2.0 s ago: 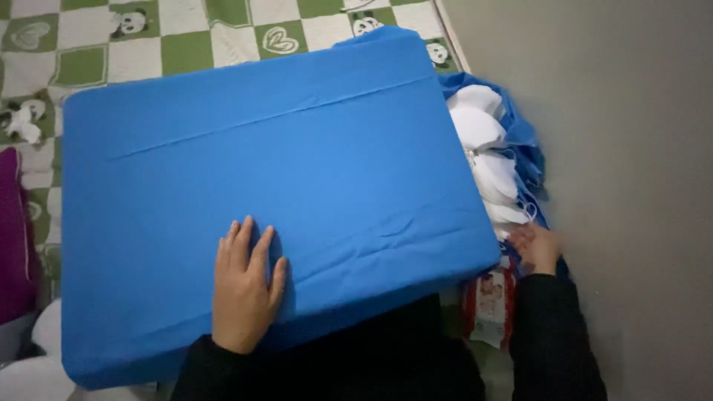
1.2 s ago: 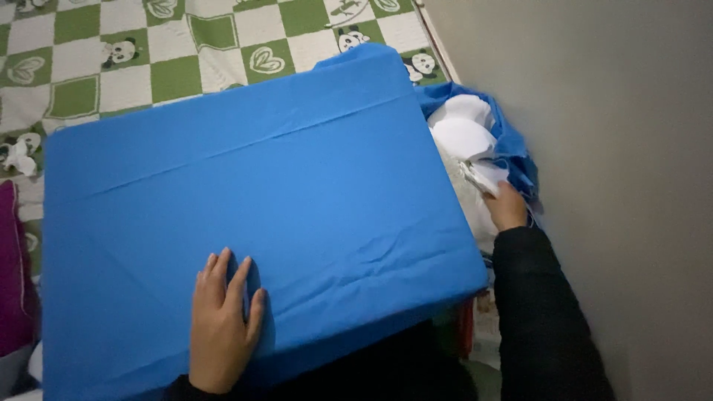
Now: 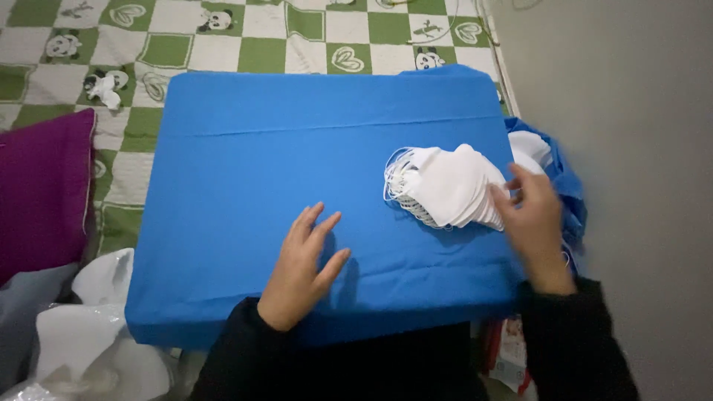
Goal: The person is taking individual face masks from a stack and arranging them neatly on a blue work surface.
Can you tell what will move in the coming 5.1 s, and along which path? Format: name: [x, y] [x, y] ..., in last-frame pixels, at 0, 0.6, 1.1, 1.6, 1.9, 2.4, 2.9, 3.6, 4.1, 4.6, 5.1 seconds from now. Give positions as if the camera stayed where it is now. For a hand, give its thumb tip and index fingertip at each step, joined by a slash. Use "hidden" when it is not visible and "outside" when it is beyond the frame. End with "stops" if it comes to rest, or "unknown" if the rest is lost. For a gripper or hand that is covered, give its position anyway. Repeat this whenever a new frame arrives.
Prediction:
white face mask: hidden [460, 181] [461, 182] [443, 196] [364, 201] [349, 199] [346, 200] [328, 202] stops
white face mask: hidden hidden hidden hidden hidden hidden hidden [465, 181] [465, 181] [464, 181] [373, 202]
left hand: [345, 251]/[340, 214] [319, 202]/[319, 184] [319, 202]/[323, 186] [343, 217]/[338, 187] [350, 232]/[336, 180] [300, 200]/[300, 183] [300, 209]/[304, 193] [295, 197]/[300, 186] [296, 197]/[302, 186] [308, 198]/[306, 185] [324, 205]/[329, 195]
right hand: [490, 187]/[509, 168] [467, 195]/[487, 160] [470, 187]/[493, 172] [467, 198]/[484, 159] [402, 200]/[413, 164] [381, 201]/[378, 178] [367, 213]/[371, 194] [470, 190]/[486, 175] [469, 192]/[495, 175] [487, 185]/[493, 182] [396, 216]/[404, 180]

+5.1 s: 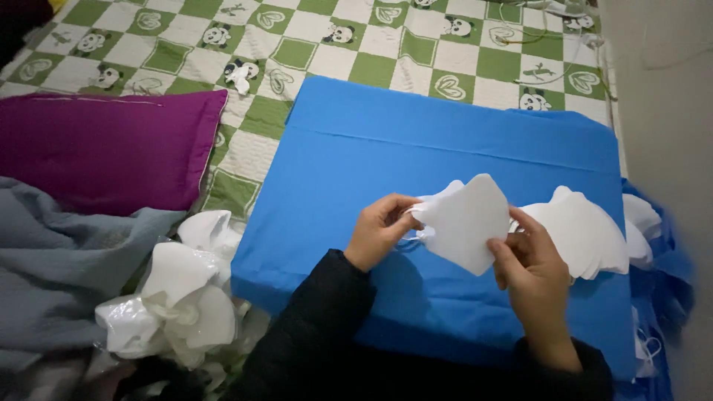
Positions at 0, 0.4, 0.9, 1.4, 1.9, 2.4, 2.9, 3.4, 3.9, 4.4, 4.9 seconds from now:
white face mask: [468, 224] [453, 215] [446, 218] [441, 216] [446, 215] [446, 215] [446, 215] [446, 215] hidden hidden hidden
white face mask: hidden hidden hidden hidden [560, 224] [560, 224] [555, 222] [556, 225] [458, 221] [446, 217] [443, 214]
left hand: [418, 214]/[423, 206] [398, 205]/[399, 190] [395, 214]/[397, 203] [387, 210]/[393, 207] [387, 205]/[389, 200] [388, 205]/[391, 201] [387, 205]/[389, 201] [404, 209]/[403, 198] [403, 215]/[404, 185] [388, 204]/[394, 193] [390, 209]/[395, 202]
right hand: [492, 243]/[507, 210] [477, 227]/[479, 203] [467, 228]/[468, 210] [463, 229]/[465, 211] [556, 232]/[585, 217] [552, 233]/[591, 220] [547, 233]/[586, 220] [586, 234]/[575, 231] [491, 239]/[498, 204] [471, 228]/[476, 200] [468, 220]/[465, 206]

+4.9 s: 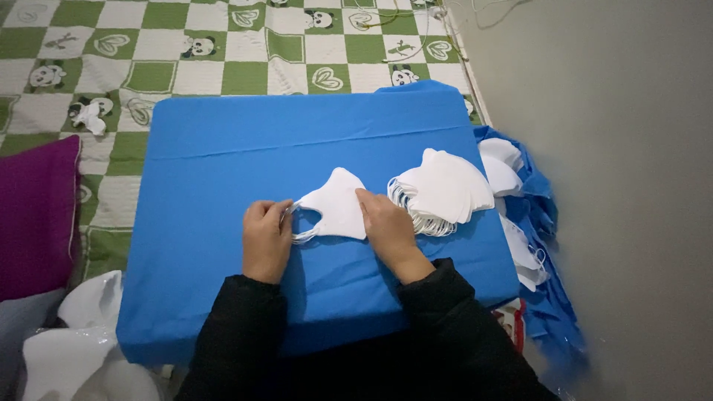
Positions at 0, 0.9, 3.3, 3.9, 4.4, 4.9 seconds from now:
right hand: [362, 202]/[357, 190] [460, 205]/[472, 192] [460, 215]/[463, 203] [466, 214]/[467, 204] [471, 210]/[476, 196] [444, 201]/[474, 180]

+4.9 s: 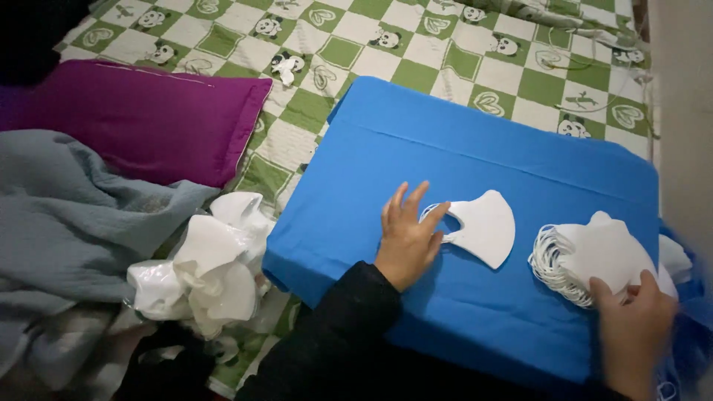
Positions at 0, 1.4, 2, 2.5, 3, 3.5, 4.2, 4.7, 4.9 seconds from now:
white face mask: [604, 253] [604, 253] [599, 255] [516, 217] [478, 228] [484, 230] stops
left hand: [436, 232]/[445, 206] [445, 217]/[451, 202] [444, 203]/[449, 192] [450, 216]/[451, 173] [427, 215]/[437, 197] [433, 214]/[432, 202] [432, 203]/[437, 198] [437, 209]/[442, 202] [439, 209]/[443, 202]
right hand: [594, 279]/[643, 274] [632, 286]/[651, 270] [624, 277]/[635, 278] [545, 243]/[559, 229] [502, 246]/[498, 226] [548, 259]/[552, 240] [602, 275]/[641, 263] [601, 274]/[639, 267] [603, 275]/[646, 263]

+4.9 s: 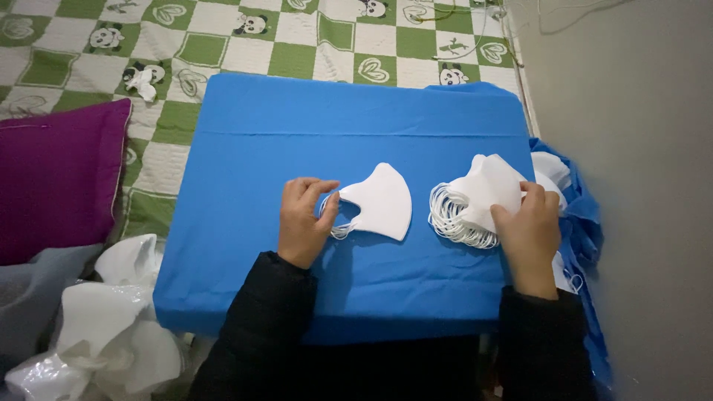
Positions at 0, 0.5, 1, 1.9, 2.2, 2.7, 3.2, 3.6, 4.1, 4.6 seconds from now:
white face mask: [489, 193] [487, 193] [484, 194] [380, 200] [378, 201] [383, 200] [383, 200] [383, 200] hidden hidden
white face mask: hidden hidden hidden [495, 193] [495, 193] [495, 193] [490, 191] [430, 203] [384, 194] [380, 199]
left hand: [335, 194]/[337, 186] [337, 195]/[339, 187] [342, 198]/[341, 185] [333, 199]/[338, 186] [334, 201]/[334, 191] [334, 194]/[333, 183] [333, 195]/[338, 187] [355, 221]/[338, 158] [330, 195]/[329, 173] [330, 202]/[335, 185]
right hand: [495, 207]/[524, 186] [502, 199]/[519, 188] [516, 199]/[521, 193] [408, 199]/[401, 183] [405, 207]/[400, 193] [493, 206]/[521, 188] [497, 205]/[519, 187] [462, 210]/[453, 206] [412, 200]/[413, 174] [405, 204]/[401, 191]

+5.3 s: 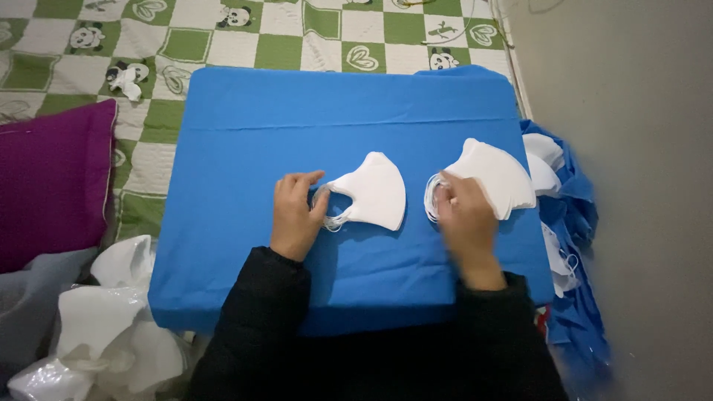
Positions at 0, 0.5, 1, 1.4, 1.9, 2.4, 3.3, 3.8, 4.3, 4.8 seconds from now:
white face mask: [494, 175] [494, 175] [494, 175] [473, 174] [384, 193] [374, 192] stops
left hand: [325, 193]/[324, 179] [320, 186]/[321, 176] [323, 187]/[325, 178] [325, 188]/[327, 176] [351, 216]/[319, 152] [324, 198]/[328, 176] [321, 187]/[317, 170] stops
right hand: [440, 186]/[441, 174] [482, 189]/[509, 173] [484, 190]/[514, 166] [488, 187]/[508, 173] [423, 203]/[419, 188] [400, 194]/[394, 182] [493, 193]/[518, 177] [493, 193]/[518, 173] [493, 194]/[511, 175] [494, 193]/[510, 178]

